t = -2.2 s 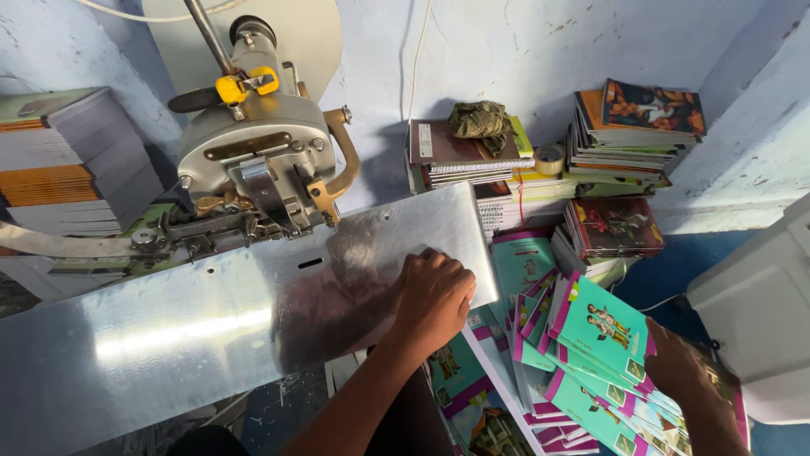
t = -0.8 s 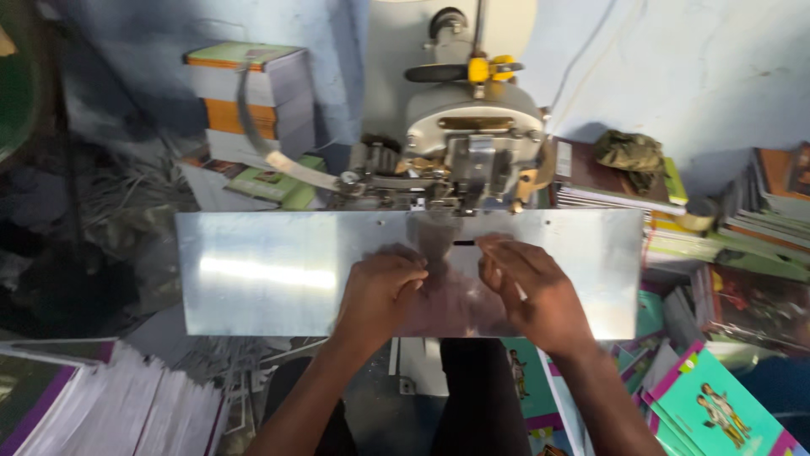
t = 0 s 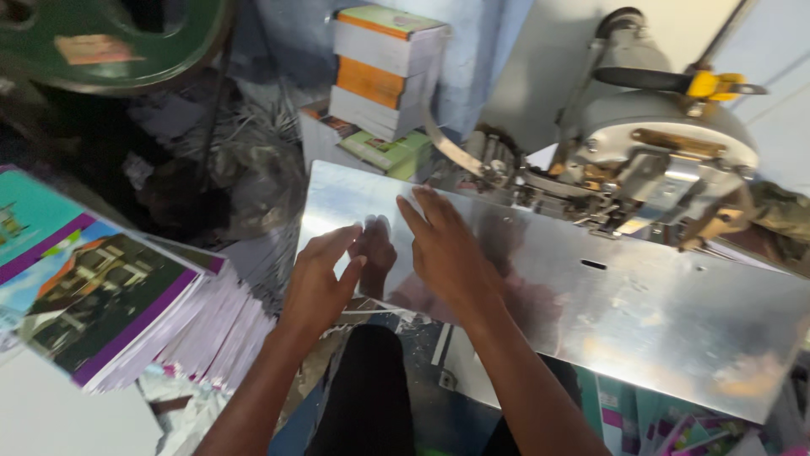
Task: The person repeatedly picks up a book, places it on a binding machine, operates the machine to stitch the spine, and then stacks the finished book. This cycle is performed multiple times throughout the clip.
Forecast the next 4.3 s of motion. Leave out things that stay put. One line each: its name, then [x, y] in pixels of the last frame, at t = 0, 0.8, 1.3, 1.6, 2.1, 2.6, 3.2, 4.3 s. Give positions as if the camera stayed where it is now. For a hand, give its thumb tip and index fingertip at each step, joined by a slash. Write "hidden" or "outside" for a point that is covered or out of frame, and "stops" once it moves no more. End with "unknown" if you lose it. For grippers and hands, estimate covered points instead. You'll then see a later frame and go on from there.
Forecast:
long teal, blue and purple booklet: [57, 257] [57, 257] [57, 257] [53, 259] [57, 271] [95, 284] [104, 291] [100, 324]
left hand: [360, 262]/[355, 229] [176, 338]/[126, 288] [152, 354]/[129, 324] [150, 354]/[135, 330] [166, 367]/[165, 347] [225, 362]/[219, 361] [229, 331]/[217, 318] [208, 286]/[209, 255]
right hand: [421, 237]/[401, 199] [371, 222]/[373, 185] [372, 226]/[375, 187] [346, 249]/[349, 216] [271, 319]/[271, 298] [242, 330]/[245, 333] [264, 333]/[262, 328] [273, 322]/[269, 315]

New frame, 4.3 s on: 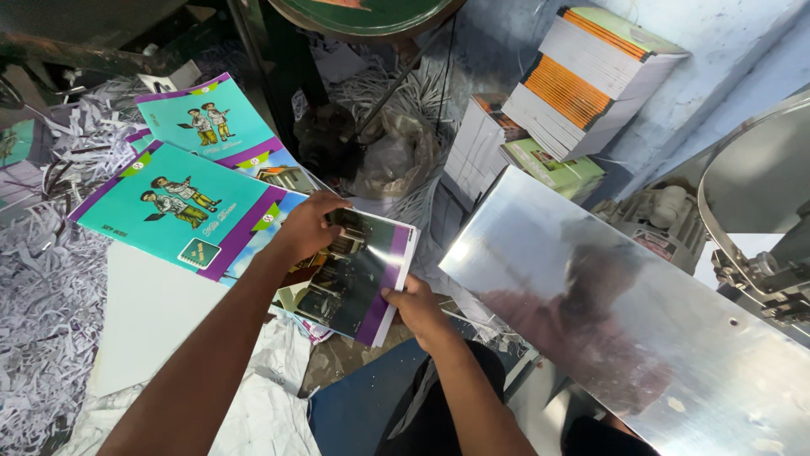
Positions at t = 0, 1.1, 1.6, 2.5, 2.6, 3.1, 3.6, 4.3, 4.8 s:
long teal, blue and purple booklet: [251, 236] [259, 235] [295, 233] [405, 216] [417, 206] [409, 206] [419, 193] [389, 191] [411, 165]
left hand: [339, 234]/[349, 205] [331, 206]/[333, 191] [287, 181]/[292, 163] [225, 138]/[237, 149] [200, 126]/[226, 139] [226, 104]/[221, 86] [242, 69]/[237, 50] [224, 47]/[218, 26] [258, 13]/outside
right hand: [385, 290]/[380, 281] [380, 304]/[372, 305] [453, 319]/[440, 316] [602, 345]/[591, 337] [612, 342]/[602, 333] [664, 297]/[622, 292] [683, 285]/[667, 308] [652, 291]/[617, 274] [637, 275]/[610, 259]

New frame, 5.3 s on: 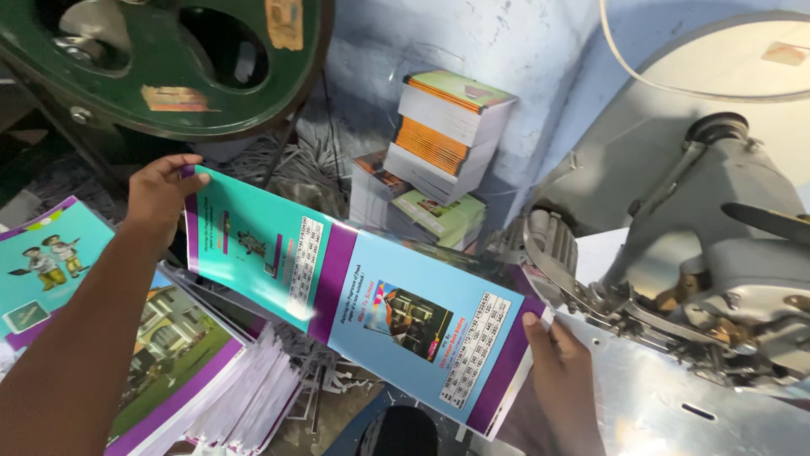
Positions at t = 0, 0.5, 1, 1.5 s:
long teal, blue and purple booklet: [344, 286] [389, 303] [437, 324] [464, 333]
left hand: [205, 181]/[200, 164] [269, 196]/[271, 177] [308, 216]/[310, 201] [329, 219]/[331, 203]
right hand: [527, 321]/[521, 320] [573, 336]/[595, 374] [635, 362]/[657, 398] [677, 374]/[715, 386]

